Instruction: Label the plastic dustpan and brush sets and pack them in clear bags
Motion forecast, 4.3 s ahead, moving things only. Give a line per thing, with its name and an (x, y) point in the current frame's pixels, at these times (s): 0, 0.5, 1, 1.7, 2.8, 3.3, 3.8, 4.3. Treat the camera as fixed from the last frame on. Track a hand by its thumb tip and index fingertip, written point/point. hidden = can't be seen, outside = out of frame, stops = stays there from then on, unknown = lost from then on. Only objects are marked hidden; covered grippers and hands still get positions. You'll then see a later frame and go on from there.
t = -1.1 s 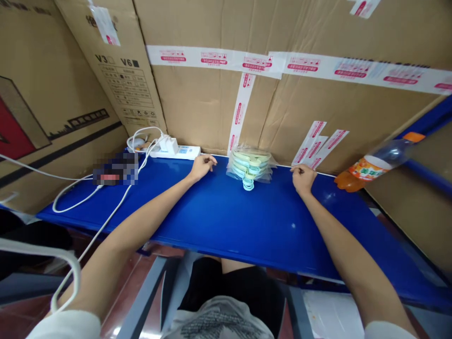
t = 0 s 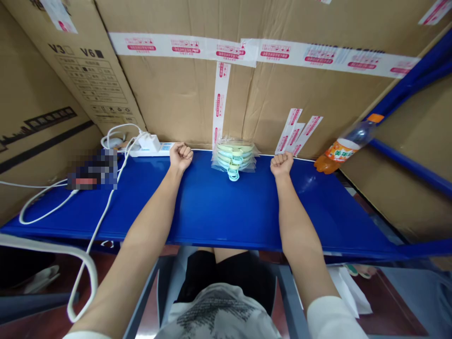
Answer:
left hand: (185, 142)/(176, 153) (198, 147)/(185, 151) (197, 147)/(185, 152) (193, 146)/(185, 152) (222, 167)/(226, 172) (226, 174)/(227, 177) (226, 172)/(227, 177) (223, 164)/(228, 156)
right hand: (283, 147)/(287, 161) (267, 151)/(278, 157) (266, 152)/(277, 157) (268, 152)/(278, 158) (250, 164)/(249, 179) (242, 177)/(238, 181) (246, 171)/(242, 169) (249, 165)/(244, 157)

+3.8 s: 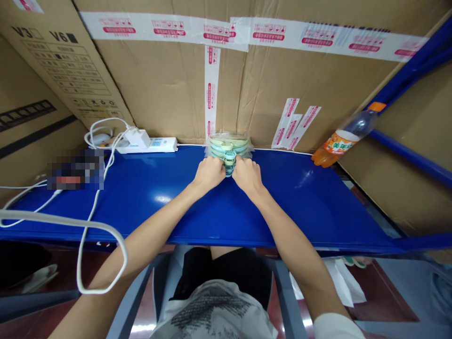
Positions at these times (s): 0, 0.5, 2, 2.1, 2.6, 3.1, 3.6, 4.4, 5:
left hand: (219, 167)/(221, 172) (215, 158)/(221, 150) (218, 170)/(222, 175) (217, 170)/(221, 174) (193, 157)/(189, 162) (189, 161)/(185, 168) (190, 162)/(186, 169) stops
right hand: (240, 165)/(236, 163) (243, 159)/(237, 151) (235, 174)/(230, 176) (238, 171)/(234, 174) (270, 155)/(270, 162) (265, 162)/(268, 170) stops

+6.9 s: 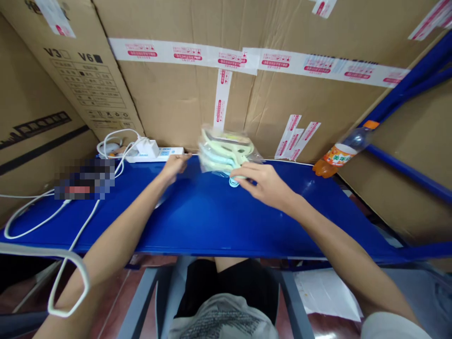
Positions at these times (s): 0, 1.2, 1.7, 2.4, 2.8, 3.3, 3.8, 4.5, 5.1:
green dustpan and brush set in clear bag: (227, 149) (189, 188) (189, 187) (187, 187) (188, 186) (188, 188) (189, 187) (213, 190) (224, 175)
blue dustpan and brush set in clear bag: (225, 159) (190, 200) (190, 201) (191, 201) (191, 201) (192, 201) (193, 201) (218, 204) (231, 187)
green dustpan and brush set in clear bag: (222, 167) (187, 209) (188, 209) (186, 210) (186, 209) (187, 210) (188, 210) (212, 214) (225, 198)
stack of bagged blue dustpan sets: (232, 178) (232, 178) (233, 166) (249, 176) (275, 175) (277, 170) (279, 170) stops
yellow-green paper label: hidden (182, 182) (181, 182) (183, 183) (182, 182) (182, 183) (184, 183) (202, 188) (213, 175)
right hand: (235, 178)/(228, 180) (212, 216)/(202, 206) (230, 176)/(234, 176) (250, 204)/(252, 201) (276, 196)/(278, 195) (281, 187)/(283, 188) (284, 187)/(286, 189) (284, 182)/(286, 179) (248, 167)/(248, 163)

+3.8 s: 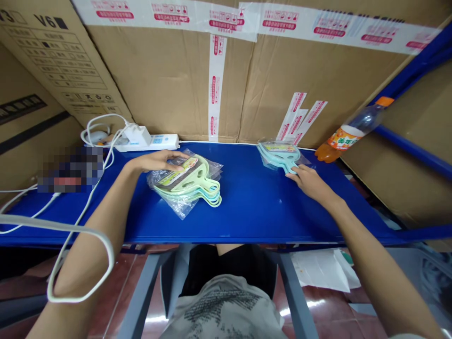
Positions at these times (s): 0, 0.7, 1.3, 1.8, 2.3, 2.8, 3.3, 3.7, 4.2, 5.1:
green dustpan and brush set in clear bag: (186, 176) (211, 178) (222, 162) (224, 163) (227, 160) (251, 143) (244, 149) (232, 159) (230, 159) (226, 161)
blue dustpan and brush set in clear bag: (188, 190) (214, 193) (228, 174) stops
green dustpan and brush set in clear bag: (186, 199) (211, 202) (224, 185) stops
yellow-green paper label: (179, 171) (199, 176) (210, 161) (212, 162) (207, 159) (179, 173) (182, 181) stops
yellow-green paper label: hidden hidden hidden hidden hidden (210, 167) (210, 167) (207, 167) (200, 168) hidden
left hand: (184, 171)/(191, 161) (202, 176)/(205, 166) (210, 160)/(207, 155) (211, 161)/(204, 157) (208, 162)/(199, 160) (179, 172)/(175, 165) (202, 163)/(200, 163) (208, 164)/(201, 169) (193, 165)/(192, 167) (203, 165)/(202, 164)
right hand: (285, 173)/(287, 175) (286, 168)/(288, 165) (247, 153)/(247, 149) (248, 158)/(250, 152) (254, 155)/(255, 149) (279, 140)/(280, 139) (273, 144)/(274, 143) (259, 149)/(259, 148) (254, 152)/(256, 155) (254, 151)/(250, 155)

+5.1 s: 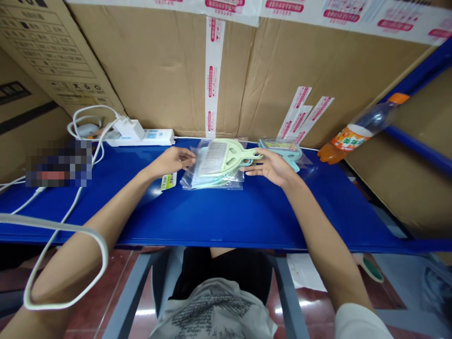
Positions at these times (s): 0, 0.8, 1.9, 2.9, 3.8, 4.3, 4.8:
green dustpan and brush set in clear bag: (222, 158) (211, 161) (234, 135) (240, 135) stops
blue dustpan and brush set in clear bag: (220, 175) (229, 172) (233, 152) (240, 151) (238, 152) stops
left hand: (198, 162)/(197, 161) (195, 163)/(193, 161) (187, 149)/(187, 149) (203, 167)/(206, 164) (202, 165)/(207, 163) (206, 166)/(206, 165) (200, 167)/(207, 170)
right hand: (253, 148)/(248, 153) (242, 149)/(243, 151) (264, 147)/(268, 148) (267, 151)/(272, 150) stops

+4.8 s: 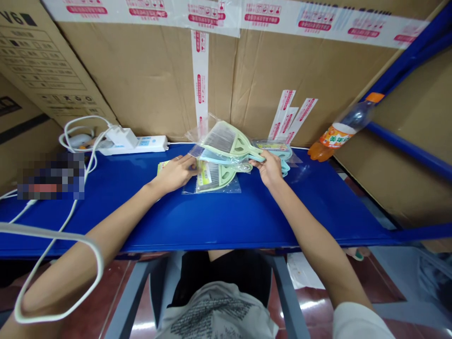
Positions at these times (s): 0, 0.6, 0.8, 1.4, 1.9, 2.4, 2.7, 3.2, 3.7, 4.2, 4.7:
green dustpan and brush set in clear bag: (229, 141) (229, 143) (229, 143) (229, 142) (224, 148) (216, 161) (218, 160) (216, 151) stops
blue dustpan and brush set in clear bag: (223, 157) (223, 159) (223, 158) (223, 158) (220, 164) (219, 177) (221, 177) hidden hidden hidden hidden
yellow-green paper label: (162, 168) (162, 168) (162, 168) (162, 168) (162, 168) (163, 185) (177, 158) (209, 166) (214, 168) stops
yellow-green paper label: (205, 173) (206, 175) (205, 173) (168, 171) (163, 179) (163, 180) (178, 155) (210, 163) (214, 165) stops
left hand: (194, 172)/(201, 174) (194, 170)/(201, 169) (195, 168)/(194, 172) (160, 164)/(158, 166) (166, 175)/(171, 166) (167, 174)/(166, 166) (168, 154)/(163, 143) (197, 162)/(196, 149) (203, 168)/(198, 156) (206, 171)/(204, 154) (204, 165)/(205, 152)
right hand: (257, 153)/(260, 153) (257, 154)/(260, 154) (257, 152)/(261, 154) (259, 155)/(260, 154) (254, 157)/(257, 156) (248, 159)/(245, 153) (248, 156)/(245, 151) (222, 176)/(221, 150) (224, 168)/(225, 158) (224, 172)/(220, 159) (227, 169)/(221, 160)

